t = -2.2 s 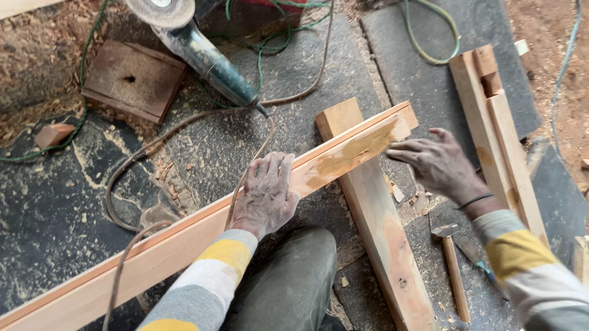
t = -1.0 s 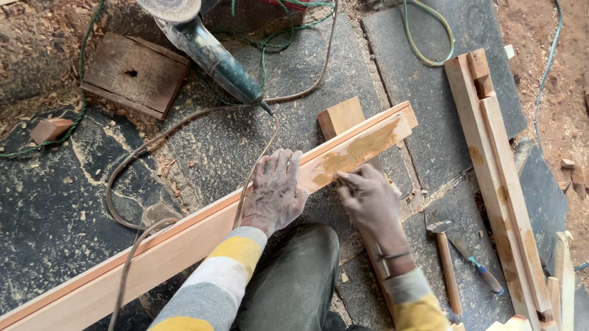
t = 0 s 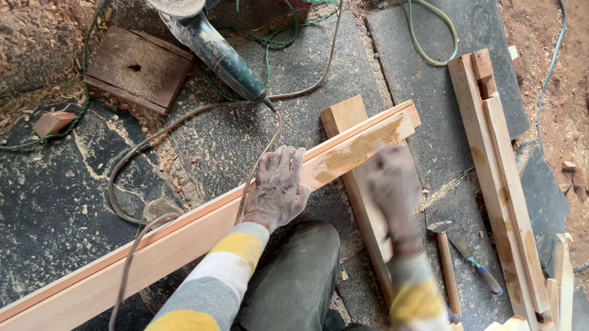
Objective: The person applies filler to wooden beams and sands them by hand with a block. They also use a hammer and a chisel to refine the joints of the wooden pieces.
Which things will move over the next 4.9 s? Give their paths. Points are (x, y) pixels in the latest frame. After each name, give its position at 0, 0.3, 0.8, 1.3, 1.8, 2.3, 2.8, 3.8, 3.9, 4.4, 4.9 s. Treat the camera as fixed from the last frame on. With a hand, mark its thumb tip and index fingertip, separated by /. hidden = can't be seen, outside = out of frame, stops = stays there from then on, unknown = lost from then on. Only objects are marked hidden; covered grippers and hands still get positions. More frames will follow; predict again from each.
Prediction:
small rusty metal putty scraper: (385, 140) (393, 133) (376, 143) (358, 155) (396, 135) hidden hidden (328, 172) (324, 173) (346, 153) (412, 131)
right hand: (375, 157)/(370, 154) (387, 135)/(390, 125) (357, 164)/(351, 155) (354, 159)/(356, 146) (391, 141)/(392, 129) (333, 182)/(329, 172) (348, 171)/(348, 161) (329, 179)/(328, 161) (334, 176)/(330, 165) (344, 158)/(345, 145) (408, 144)/(406, 126)

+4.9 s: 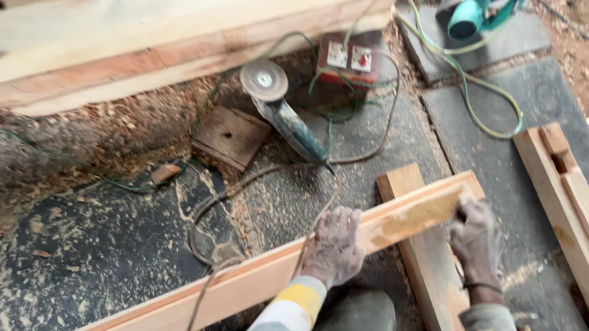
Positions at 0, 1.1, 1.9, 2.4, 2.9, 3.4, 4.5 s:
small rusty metal putty scraper: (461, 207) (456, 214) (421, 225) (455, 214) (395, 240) (433, 217) (425, 215)
right hand: (458, 220)/(454, 202) (456, 233)/(451, 213) (428, 233)/(426, 225) (455, 225)/(451, 210) (397, 245)/(394, 235) (433, 223)/(432, 212) (426, 221)/(424, 209)

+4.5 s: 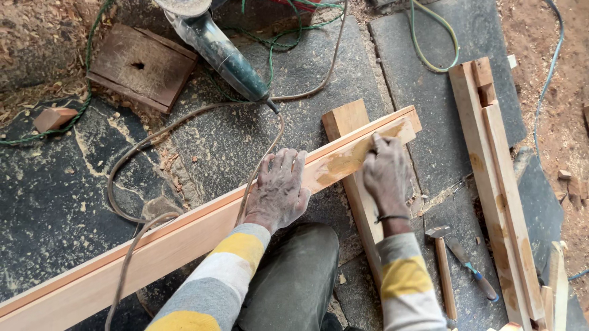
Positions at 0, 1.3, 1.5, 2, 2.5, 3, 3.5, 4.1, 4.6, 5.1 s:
small rusty metal putty scraper: (375, 144) (383, 146) (385, 146) (367, 166) (345, 189) (441, 299) outside outside outside outside
long pinkish wooden beam with tenon and filler patch: (214, 230) (215, 223) (214, 221) (211, 224) (265, 205) (328, 200) (445, 220) stops
left hand: (302, 189)/(300, 152) (303, 186)/(301, 149) (302, 185)/(301, 148) (305, 184)/(302, 148) (309, 177)/(313, 142) (311, 184)/(312, 152) (424, 283)/(440, 263) outside outside outside
right hand: (375, 150)/(374, 139) (355, 175)/(350, 154) (379, 152)/(379, 142) (346, 179)/(348, 159) (345, 200)/(349, 176) (446, 304)/(440, 295) outside outside outside outside

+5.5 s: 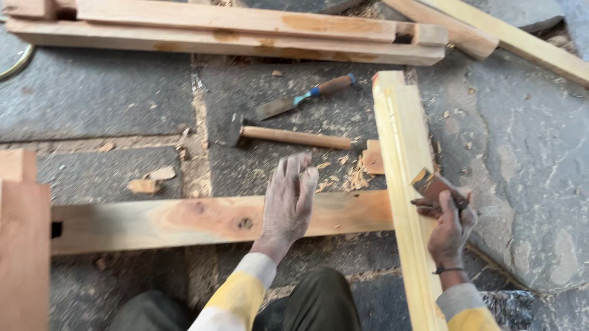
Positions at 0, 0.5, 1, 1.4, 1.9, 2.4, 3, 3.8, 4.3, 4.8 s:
small rusty metal putty scraper: (437, 189) (433, 181) (446, 93) (410, 135) (435, 214) (423, 194) outside (292, 259) (264, 212) (248, 217)
left hand: (310, 170)/(307, 161) (342, 182)/(324, 167) (345, 182)/(322, 167) (347, 184)/(325, 170) (346, 190)/(325, 170) (68, 256)/(184, 195) outside/(24, 294) outside/(28, 248) (131, 210)/(135, 187) (177, 190)/(151, 173)
right hand: (446, 193)/(439, 190) (436, 186)/(429, 181) (432, 95)/(430, 91) (427, 132)/(412, 130) (446, 211)/(439, 208) (421, 204)/(419, 196) outside (285, 272)/(286, 249) (258, 216)/(259, 207) (255, 231)/(246, 219)

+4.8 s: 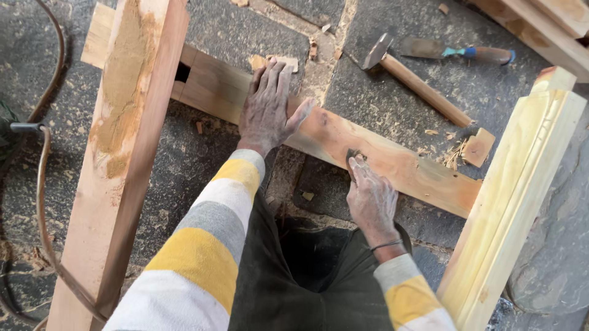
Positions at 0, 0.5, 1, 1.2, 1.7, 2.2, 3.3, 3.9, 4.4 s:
small rusty metal putty scraper: (355, 162) (368, 158) (372, 166) (366, 167) (399, 170) (385, 149) (397, 159) (370, 136) (369, 136)
left hand: (310, 100)/(286, 64) (310, 100)/(286, 66) (308, 98)/(285, 64) (309, 98)/(286, 63) (310, 102)/(287, 69) (310, 107)/(288, 74) stops
right hand: (356, 179)/(351, 163) (368, 162)/(368, 156) (373, 175)/(359, 158) (383, 187)/(363, 164) (390, 170)/(392, 162) (381, 151)/(383, 147) (393, 164)/(393, 161) (367, 146)/(367, 138) (370, 148)/(371, 142)

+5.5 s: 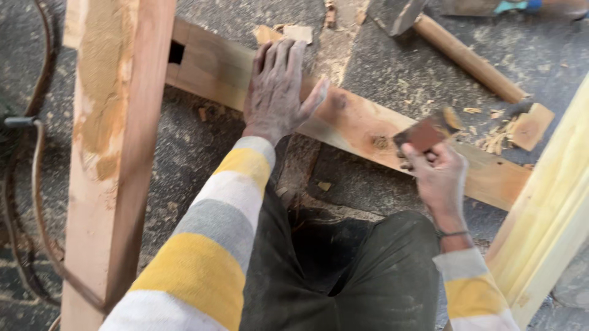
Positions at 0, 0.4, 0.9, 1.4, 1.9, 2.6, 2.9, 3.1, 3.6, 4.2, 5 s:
small rusty metal putty scraper: (426, 134) (422, 136) (422, 141) (417, 149) (403, 166) (404, 163) (477, 63) (426, 125) (420, 127) (405, 126) (411, 134)
right hand: (405, 147)/(405, 147) (403, 150)/(406, 153) (401, 150)/(404, 152) (403, 152)/(413, 166) (389, 162)/(387, 166) (390, 154)/(391, 164) (433, 90)/(436, 82) (413, 140)/(413, 137) (403, 145)/(405, 145) (397, 145)/(410, 154) (395, 152)/(395, 155)

